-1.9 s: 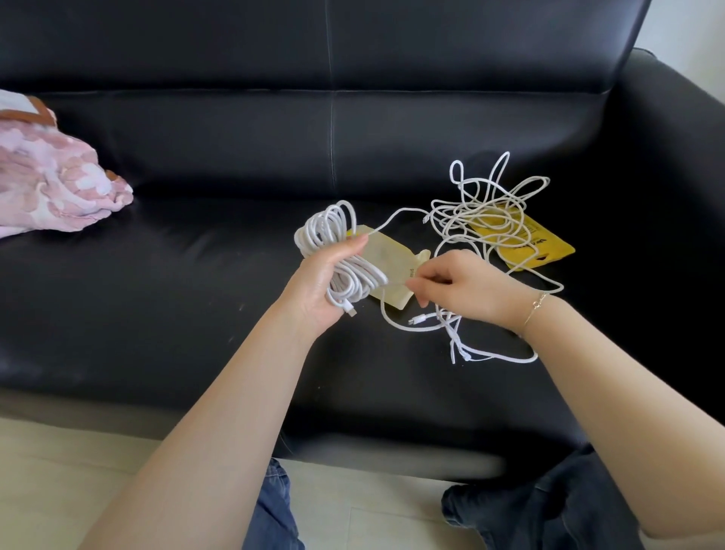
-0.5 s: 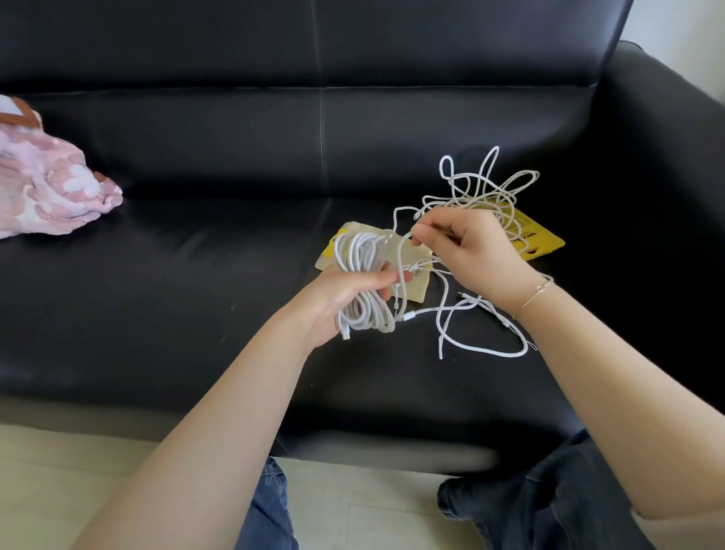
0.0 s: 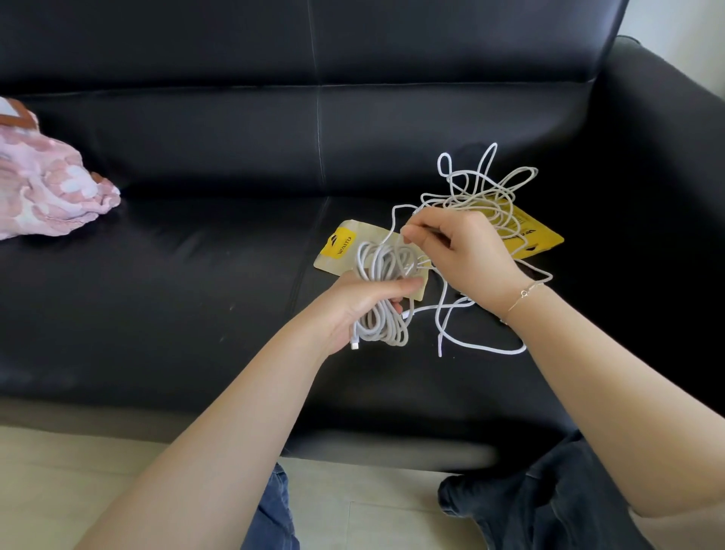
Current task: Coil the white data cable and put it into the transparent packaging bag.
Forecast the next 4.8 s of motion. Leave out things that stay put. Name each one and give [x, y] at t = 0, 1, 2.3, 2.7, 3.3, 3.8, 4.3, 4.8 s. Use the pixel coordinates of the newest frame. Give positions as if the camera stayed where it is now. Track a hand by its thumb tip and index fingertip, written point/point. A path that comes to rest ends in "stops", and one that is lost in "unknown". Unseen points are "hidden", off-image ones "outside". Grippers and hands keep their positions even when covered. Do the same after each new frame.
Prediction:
white data cable: [382, 293] [348, 262] [347, 261] [304, 256] [287, 243] [327, 251] [360, 265] [378, 295]
left hand: [422, 284]/[407, 292] [375, 260]/[375, 246] [382, 251]/[377, 248] [331, 237]/[326, 244] [311, 230]/[314, 233] [353, 244]/[353, 233] [391, 258]/[399, 250] [418, 292]/[409, 284]
right hand: [408, 226]/[407, 237] [439, 230]/[444, 254] [396, 272]/[401, 293] [397, 267]/[416, 294] [434, 204]/[433, 232] [424, 240]/[423, 265] [434, 209]/[433, 243] [408, 223]/[418, 243]

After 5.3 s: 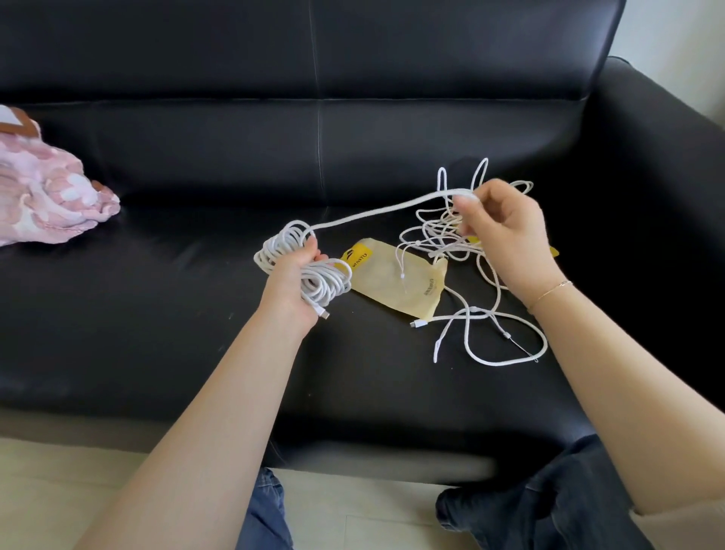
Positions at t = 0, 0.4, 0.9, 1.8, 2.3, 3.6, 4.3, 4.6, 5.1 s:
white data cable: [304, 265] [302, 268] [337, 281] [337, 279] [351, 271] [303, 254] [364, 283] [357, 276] [386, 305]
left hand: [319, 240]/[323, 254] [318, 241]/[323, 255] [361, 277]/[354, 277] [363, 264]/[364, 275] [378, 252]/[383, 258] [327, 235]/[329, 243] [397, 279]/[400, 268] [387, 261]/[386, 266] [423, 303]/[405, 312]
right hand: [458, 196]/[466, 219] [458, 198]/[463, 245] [406, 266]/[409, 227] [434, 221]/[428, 247] [401, 262]/[410, 285] [429, 267]/[464, 287] [423, 251]/[433, 276] [434, 245]/[442, 272] [404, 243]/[413, 264]

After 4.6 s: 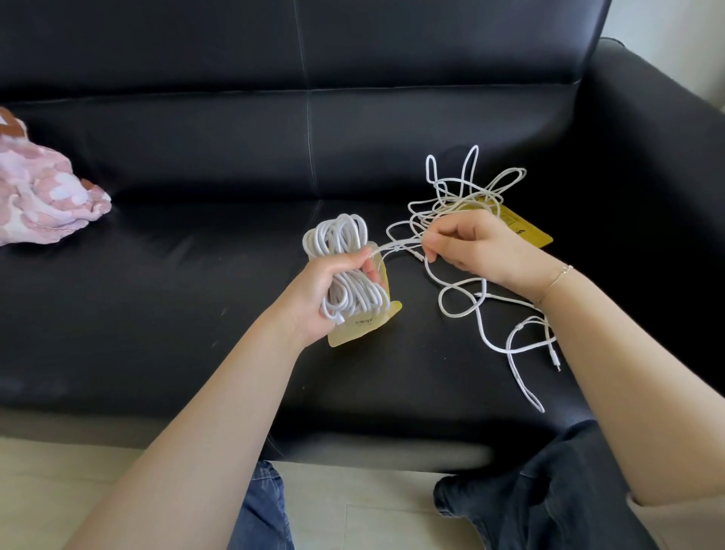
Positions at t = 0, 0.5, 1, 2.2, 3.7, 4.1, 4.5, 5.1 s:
white data cable: [346, 268] [375, 296] [329, 265] [303, 252] [317, 262] [335, 262] [344, 264] [337, 258]
thin white cable tie loop: [519, 372] [519, 372] [519, 372] [507, 341] [525, 347] [579, 333] stops
left hand: [376, 252]/[375, 257] [414, 294]/[396, 303] [345, 233]/[344, 242] [331, 245]/[321, 244] [345, 253]/[343, 258] [359, 248]/[368, 245] [370, 259]/[381, 250] [361, 244]/[363, 236]
right hand: [422, 235]/[431, 262] [391, 233]/[401, 254] [432, 215]/[436, 245] [424, 227]/[422, 256] [452, 199]/[453, 221] [399, 252]/[408, 279] [388, 278]/[404, 300] [394, 270]/[420, 302]

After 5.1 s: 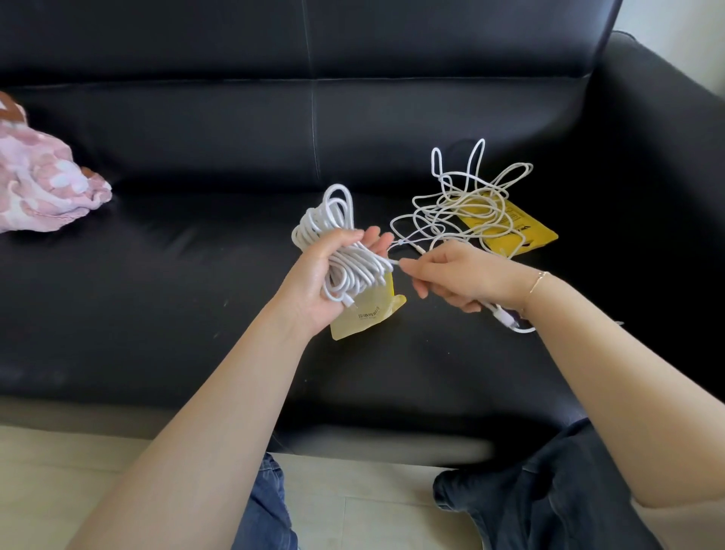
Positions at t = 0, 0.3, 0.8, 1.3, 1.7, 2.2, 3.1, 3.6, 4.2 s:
white data cable: [342, 249] [326, 248] [359, 270] [374, 282] [383, 284] [424, 278] [431, 274] [406, 287] [412, 288]
thin white cable tie loop: [598, 327] [598, 327] [598, 327] [598, 327] [598, 327] [598, 327] [626, 277] [544, 272] [541, 269]
left hand: [367, 236]/[369, 228] [356, 236]/[352, 238] [398, 269]/[394, 255] [409, 286]/[400, 281] [417, 289]/[414, 285] [417, 289]/[416, 295] [462, 269]/[448, 283] [444, 281]/[442, 270] [447, 284]/[442, 287]
right hand: [400, 263]/[425, 296] [432, 257]/[439, 277] [419, 255]/[418, 277] [423, 248]/[423, 259] [422, 255]/[436, 247] [540, 256]/[536, 260] [529, 247]/[523, 256] [489, 235]/[484, 240] [484, 239]/[481, 243]

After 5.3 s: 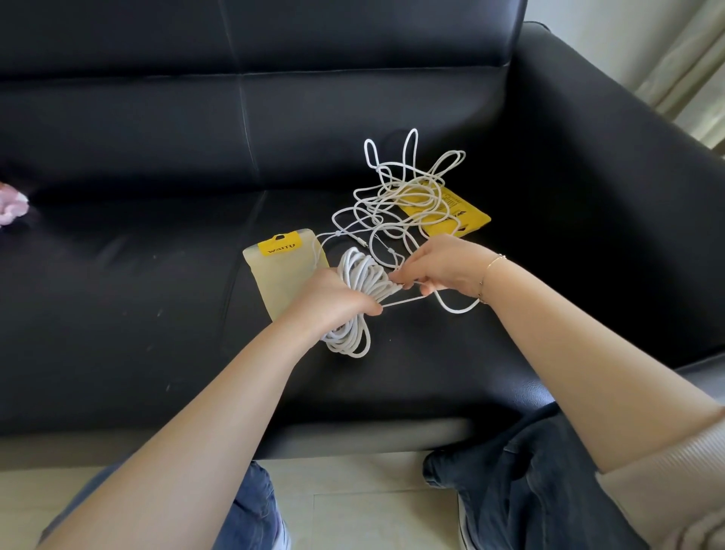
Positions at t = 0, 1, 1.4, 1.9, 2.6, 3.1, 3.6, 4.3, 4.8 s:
white data cable: [358, 298] [337, 285] [355, 301] [378, 294] [377, 296] [376, 293] [374, 293] [365, 300] [365, 300]
transparent packaging bag with yellow label: [288, 276] [288, 276] [288, 276] [304, 268] [294, 255] stops
thin white cable tie loop: [402, 284] [398, 278] [367, 256] [373, 251] [373, 243] [388, 235] [380, 238] [370, 249] [375, 239]
left hand: [381, 303]/[359, 296] [368, 280]/[354, 286] [357, 312]/[346, 298] [366, 303]/[360, 272] [391, 298]/[371, 264] [385, 268]/[363, 267] [364, 268]/[366, 276] [367, 283]/[361, 287] [363, 263]/[356, 257]
right hand: [389, 275]/[394, 280] [394, 237]/[398, 246] [362, 249]/[370, 258] [371, 243]/[372, 250] [369, 233]/[377, 244] [386, 216]/[388, 228] [380, 217]/[382, 230] [370, 229]/[373, 240] [379, 217]/[381, 224]

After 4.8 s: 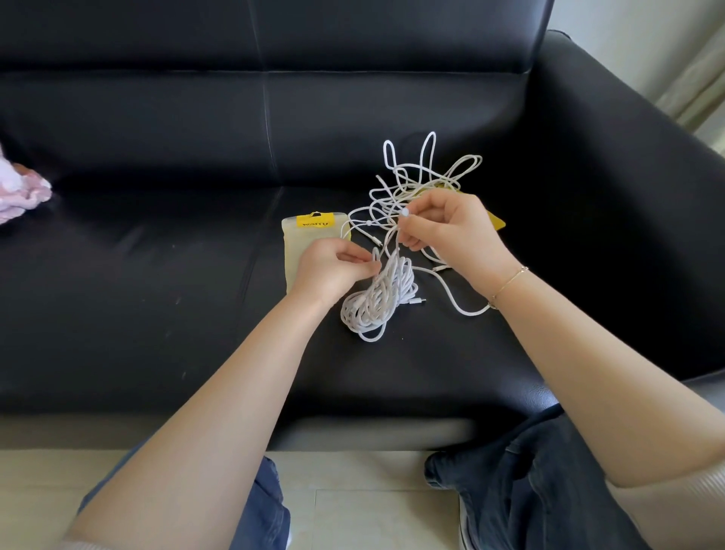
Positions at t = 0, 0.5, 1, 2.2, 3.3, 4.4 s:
white data cable: [379, 297] [379, 297] [379, 297] [391, 301] [407, 297] [405, 324]
thin white cable tie loop: [394, 238] [394, 230] [395, 227] [390, 234] [392, 271] [417, 307]
left hand: [380, 262]/[373, 255] [383, 234]/[389, 220] [398, 227]/[403, 222] [374, 282]/[382, 255] [392, 317]/[384, 276] [386, 319]/[391, 300]
right hand: [400, 217]/[402, 223] [402, 215]/[404, 221] [403, 215]/[397, 216] [407, 190]/[406, 196] [400, 254]/[396, 240] [395, 366]/[399, 340]

